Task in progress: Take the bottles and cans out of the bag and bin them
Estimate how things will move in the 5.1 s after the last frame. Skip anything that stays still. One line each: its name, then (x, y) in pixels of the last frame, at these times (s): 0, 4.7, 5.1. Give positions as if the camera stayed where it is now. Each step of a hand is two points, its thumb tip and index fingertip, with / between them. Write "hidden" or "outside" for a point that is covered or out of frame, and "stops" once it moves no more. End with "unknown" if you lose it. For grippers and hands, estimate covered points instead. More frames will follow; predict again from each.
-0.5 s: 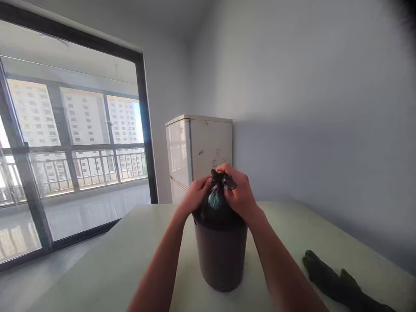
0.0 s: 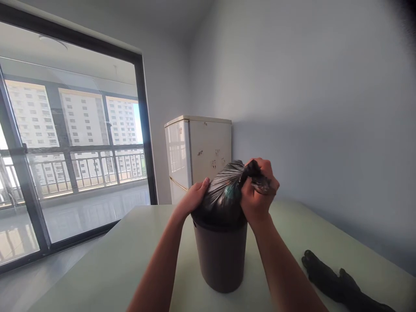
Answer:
full knotted black trash bag: (224, 197) (328, 285) (328, 285)
left hand: (211, 178)/(213, 195) (216, 199)/(218, 199) (215, 200)/(217, 200)

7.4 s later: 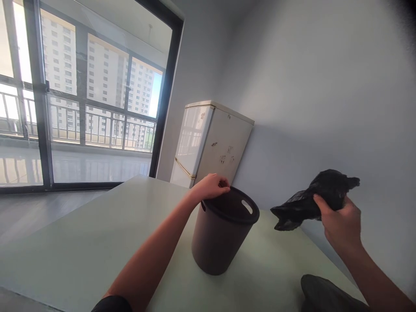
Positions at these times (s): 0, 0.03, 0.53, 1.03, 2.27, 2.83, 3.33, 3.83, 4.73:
empty black bin liner: (314, 197) (315, 193) (248, 150) (235, 162) (259, 196) (257, 188) (254, 200) (260, 190) (272, 182)
left hand: (228, 189)/(230, 190) (227, 188)/(230, 189) (230, 159)/(238, 160) (228, 163)/(226, 167) (201, 158)/(200, 150) (253, 189)/(257, 177) (229, 163)/(237, 160) (216, 149)/(218, 148) (209, 149)/(214, 149)

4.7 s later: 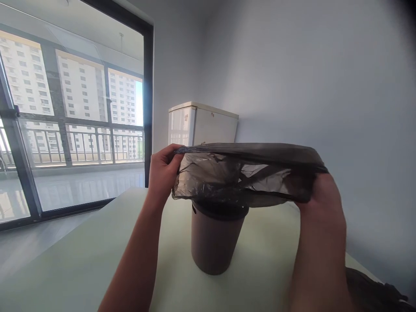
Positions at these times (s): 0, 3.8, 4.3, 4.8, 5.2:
empty black bin liner: (244, 174) hidden (227, 226) (222, 213) (224, 206)
left hand: (184, 151)/(190, 151) (208, 257)/(211, 276) (221, 205)/(235, 193) (201, 202)/(199, 208) (197, 189)/(204, 186)

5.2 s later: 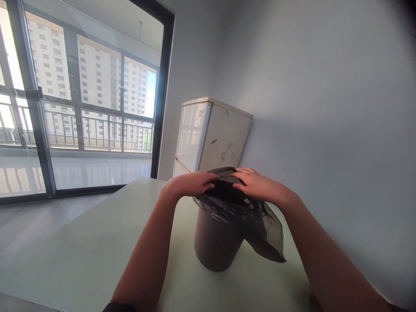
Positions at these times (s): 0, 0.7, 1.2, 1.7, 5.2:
dark brown plastic waste bin: (220, 234) (220, 234) (220, 234) (220, 234) (218, 248)
empty black bin liner: (239, 207) (234, 209) (233, 210) (234, 213) (230, 222)
left hand: (214, 187)/(220, 185) (213, 193)/(201, 197) (192, 201)/(194, 203) (199, 195)/(211, 194) (217, 189)/(216, 193)
right hand: (235, 185)/(230, 178) (239, 186)/(241, 200) (248, 197)/(243, 200) (256, 188)/(252, 184) unknown

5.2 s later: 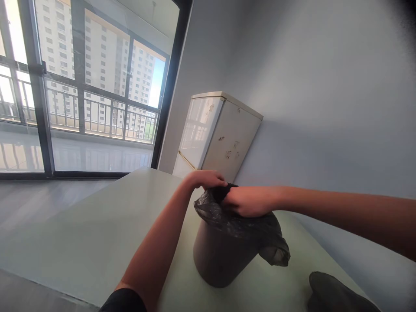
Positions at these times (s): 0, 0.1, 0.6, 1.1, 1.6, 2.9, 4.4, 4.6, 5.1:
dark brown plastic waste bin: (226, 245) (225, 244) (229, 241) (231, 237) (233, 232) (235, 233) (243, 213) (246, 208) (262, 206)
empty black bin liner: (239, 221) (236, 218) (242, 208) (240, 206) (241, 201) (245, 208) (250, 192) (253, 189) (268, 189)
left hand: (227, 186)/(225, 190) (227, 188)/(225, 192) (231, 187)/(226, 191) (232, 184)/(226, 188) (231, 178)/(231, 180) (231, 182)/(233, 180) (230, 170)/(228, 169) (230, 172)/(229, 171) (230, 174)/(228, 174)

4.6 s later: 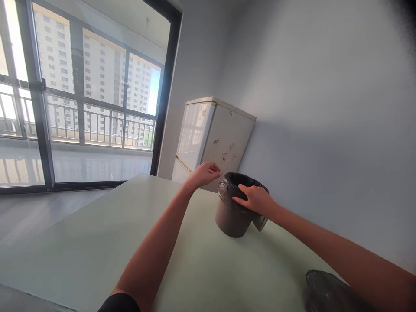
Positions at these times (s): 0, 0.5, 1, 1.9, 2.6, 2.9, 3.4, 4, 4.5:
dark brown plastic waste bin: (238, 208) (255, 205) (264, 203) (265, 203) (265, 203) (266, 206) stops
full knotted black trash bag: (334, 294) (334, 294) (334, 294) (334, 294) (334, 294) (334, 294) (334, 294) (344, 294) (295, 278)
empty black bin liner: (243, 189) (259, 188) (268, 189) (268, 190) (269, 189) (270, 191) (274, 193) stops
left hand: (221, 174)/(220, 173) (221, 176)/(220, 176) (221, 176)/(220, 176) (220, 176)/(219, 176) (221, 177)/(219, 177) (221, 177)/(219, 177) (218, 175)/(217, 175) (226, 184)/(224, 183) (233, 186)/(230, 186)
right hand: (235, 197)/(243, 195) (249, 190)/(256, 189) (255, 188)/(262, 187) (262, 186)/(267, 184) (282, 189)/(281, 192) (280, 191)/(283, 197) (314, 218)/(318, 228) (292, 263)/(285, 262) (241, 236)/(242, 244)

